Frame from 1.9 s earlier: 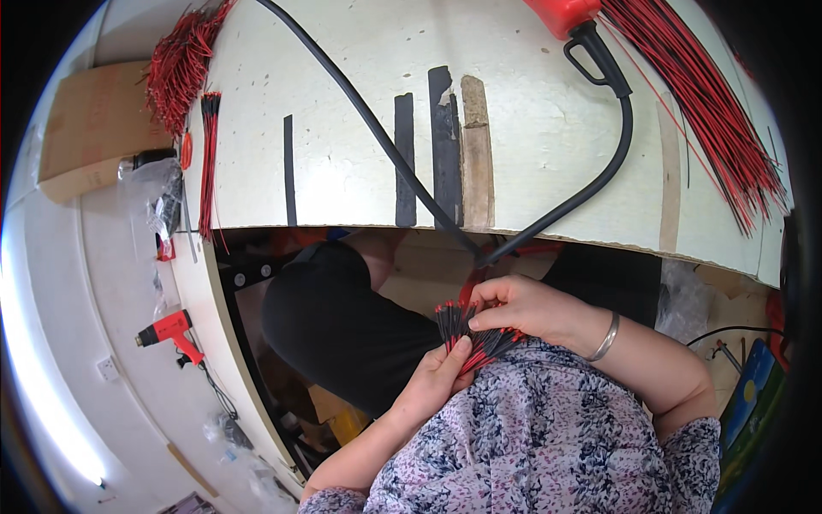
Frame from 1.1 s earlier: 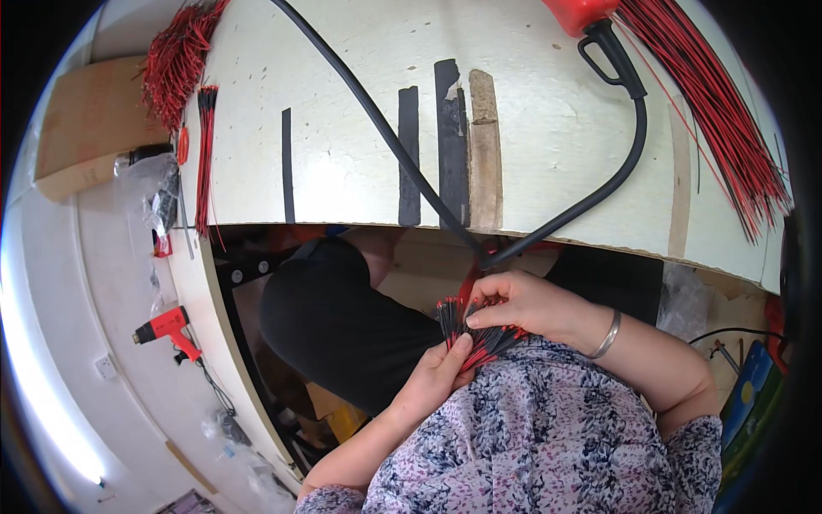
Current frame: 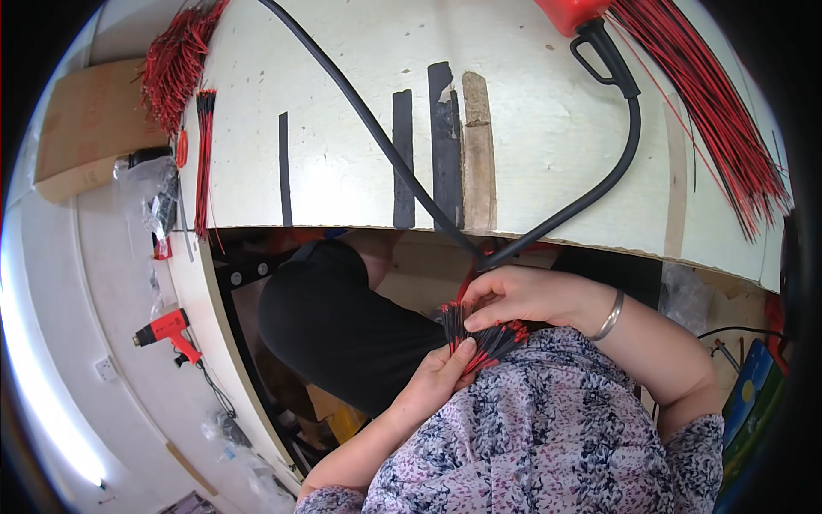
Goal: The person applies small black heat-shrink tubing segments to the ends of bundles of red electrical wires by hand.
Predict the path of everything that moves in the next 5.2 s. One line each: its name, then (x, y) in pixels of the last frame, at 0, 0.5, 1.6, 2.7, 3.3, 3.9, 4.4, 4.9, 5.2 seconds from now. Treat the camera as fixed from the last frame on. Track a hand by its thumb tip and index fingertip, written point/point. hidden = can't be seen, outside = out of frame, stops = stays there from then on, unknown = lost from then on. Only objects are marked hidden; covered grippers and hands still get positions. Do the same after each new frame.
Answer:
right hand: (469, 324)/(462, 320) (470, 323)/(465, 319) (458, 329)/(456, 327) (468, 295)/(460, 300) (461, 335)/(461, 333) (464, 328)/(465, 328) (458, 331)/(459, 332) (476, 293)/(451, 295) (497, 267)/(458, 276)

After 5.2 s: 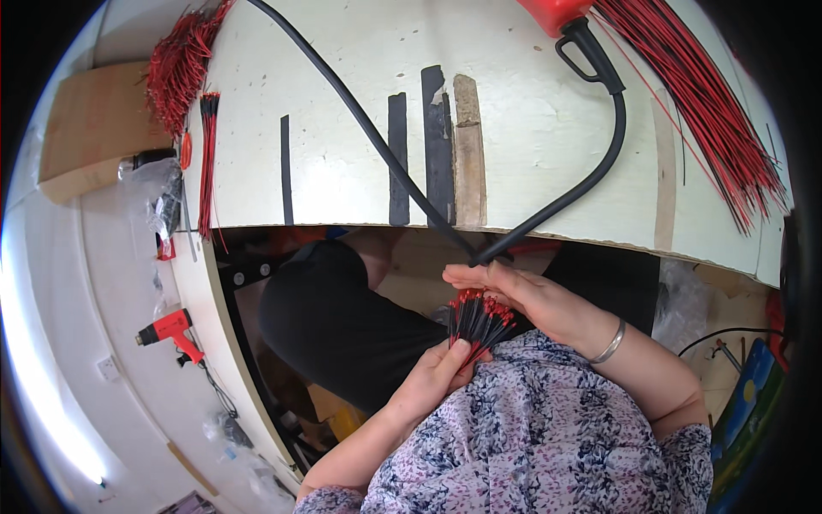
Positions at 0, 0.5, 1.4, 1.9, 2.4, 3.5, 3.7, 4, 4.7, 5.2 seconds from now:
bundle of red wires with black sleeves: (478, 328) (470, 328) (470, 327) (472, 327) (473, 328) (479, 330) (478, 328) (473, 328) (439, 315) (451, 328)
left hand: (467, 339)/(487, 356) (473, 342)/(483, 361) (470, 336)/(482, 356) (472, 336)/(482, 355) (472, 336)/(484, 355) (476, 342)/(485, 364) (475, 341)/(485, 363) (472, 340)/(482, 361) (441, 330)/(454, 352) (449, 341)/(461, 361)
right hand: (493, 266)/(455, 275) (476, 280)/(442, 291) (470, 315)/(475, 284) (470, 314)/(481, 293) (472, 315)/(480, 307) (478, 300)/(460, 301) (491, 289)/(471, 274) (476, 321)/(460, 290) (475, 315)/(458, 307) (486, 301)/(454, 317)

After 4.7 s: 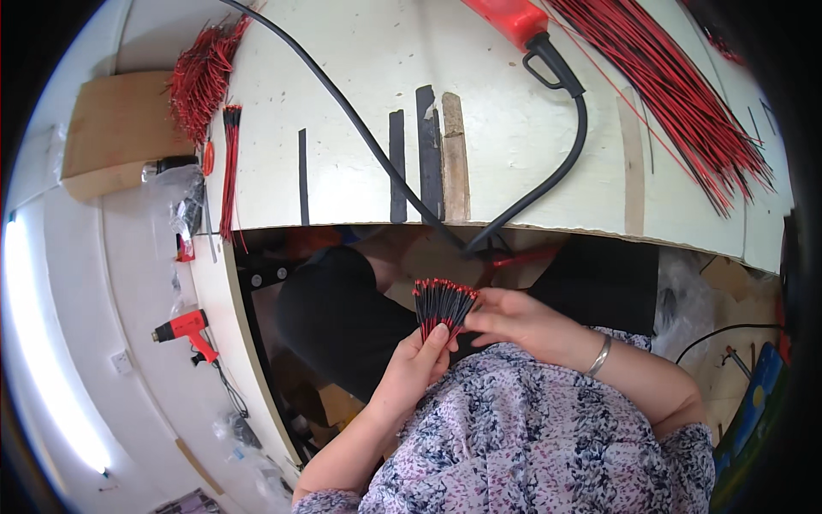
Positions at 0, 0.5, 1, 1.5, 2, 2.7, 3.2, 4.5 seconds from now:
bundle of red wires with black sleeves: (441, 312) (450, 324) (455, 329) (453, 326) (450, 324) (451, 322) (451, 323) (459, 328)
left hand: (442, 326)/(455, 347) (449, 335)/(460, 356) (455, 341)/(468, 357) (453, 338)/(466, 351) (452, 336)/(465, 351) (453, 335)/(465, 349) (453, 334)/(464, 349) (463, 339)/(472, 356)
right hand: (472, 310)/(459, 306) (483, 297)/(453, 314) (471, 329)/(454, 326) (471, 322)/(465, 317) (473, 316)/(471, 312) (473, 315)/(471, 308) (475, 316)/(473, 309) (475, 312)/(461, 316)

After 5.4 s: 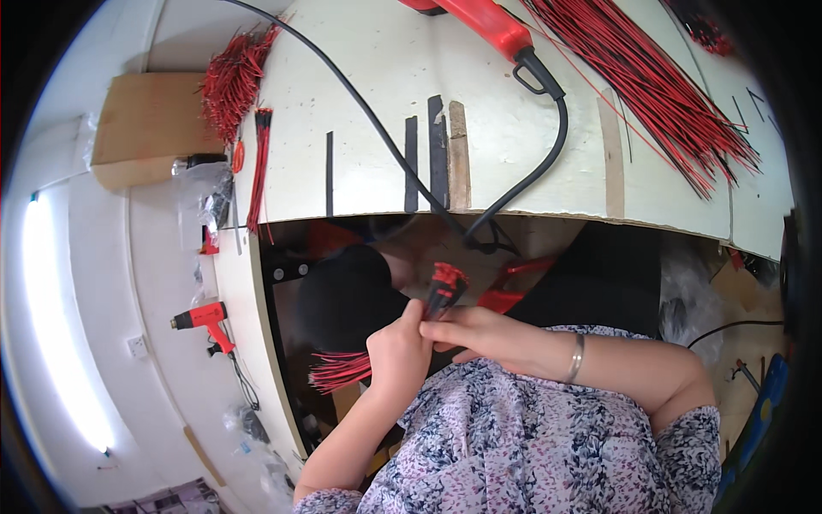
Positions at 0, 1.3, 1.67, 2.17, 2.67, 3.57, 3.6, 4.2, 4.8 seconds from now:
left hand: (432, 319)/(425, 322) (436, 347)/(448, 354) (437, 345)/(445, 356) (435, 346)/(440, 361) stops
right hand: (425, 328)/(425, 336) (438, 324)/(421, 330) (444, 320)/(429, 323) (449, 312)/(432, 319) (464, 303)/(448, 313) (471, 315)/(471, 313) (471, 313)/(472, 313) (472, 308)/(473, 312) (477, 309)/(477, 313)

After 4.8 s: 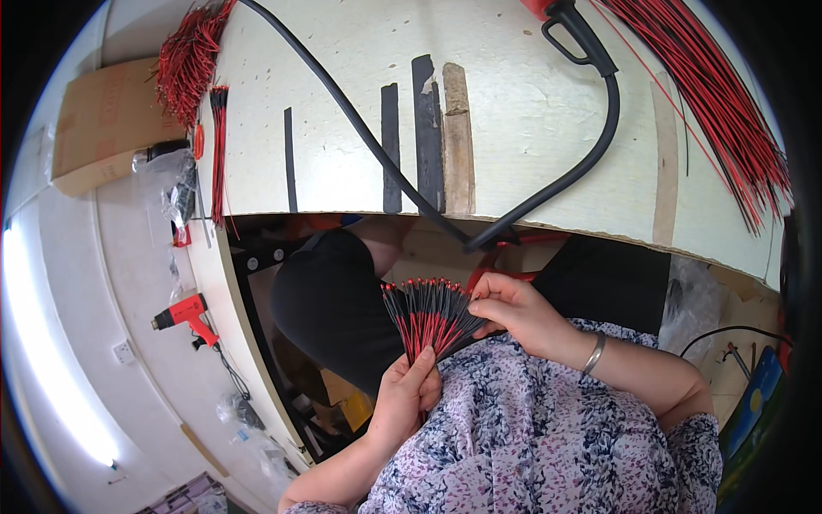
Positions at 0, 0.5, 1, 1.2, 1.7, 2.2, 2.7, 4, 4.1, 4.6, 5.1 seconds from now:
bundle of red wires with black sleeves: (426, 321) (428, 321) (427, 322) (425, 321) (424, 320) (442, 323) (444, 325) (458, 327) stops
left hand: (425, 348)/(428, 369) (428, 349)/(429, 368) (425, 347)/(427, 368) (424, 347)/(426, 368) (424, 347)/(426, 366) (442, 352)/(450, 364) (441, 352)/(448, 367) (452, 355)/(457, 367) stops
right hand: (472, 306)/(472, 309) (475, 297)/(473, 302) (466, 311)/(466, 304) (464, 313)/(465, 307) (469, 315)/(467, 313) (463, 318)/(453, 304) (465, 312)/(459, 310) (458, 313)/(454, 307) stops

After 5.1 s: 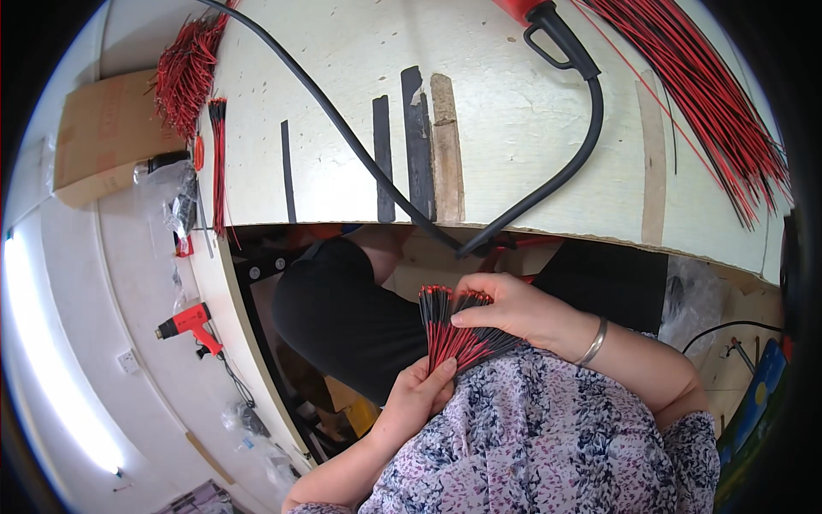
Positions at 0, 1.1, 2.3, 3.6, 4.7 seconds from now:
bundle of red wires with black sleeves: (457, 334) (464, 336) (474, 341) (473, 339) (457, 334)
left hand: (451, 359)/(459, 370) (456, 362)/(463, 369) (464, 371)/(474, 369) (460, 367)/(472, 367) (451, 360)/(461, 367)
right hand: (455, 320)/(452, 316) (454, 318)/(452, 321) (444, 327)/(437, 322) (458, 324)/(449, 319) (475, 322)/(468, 320)

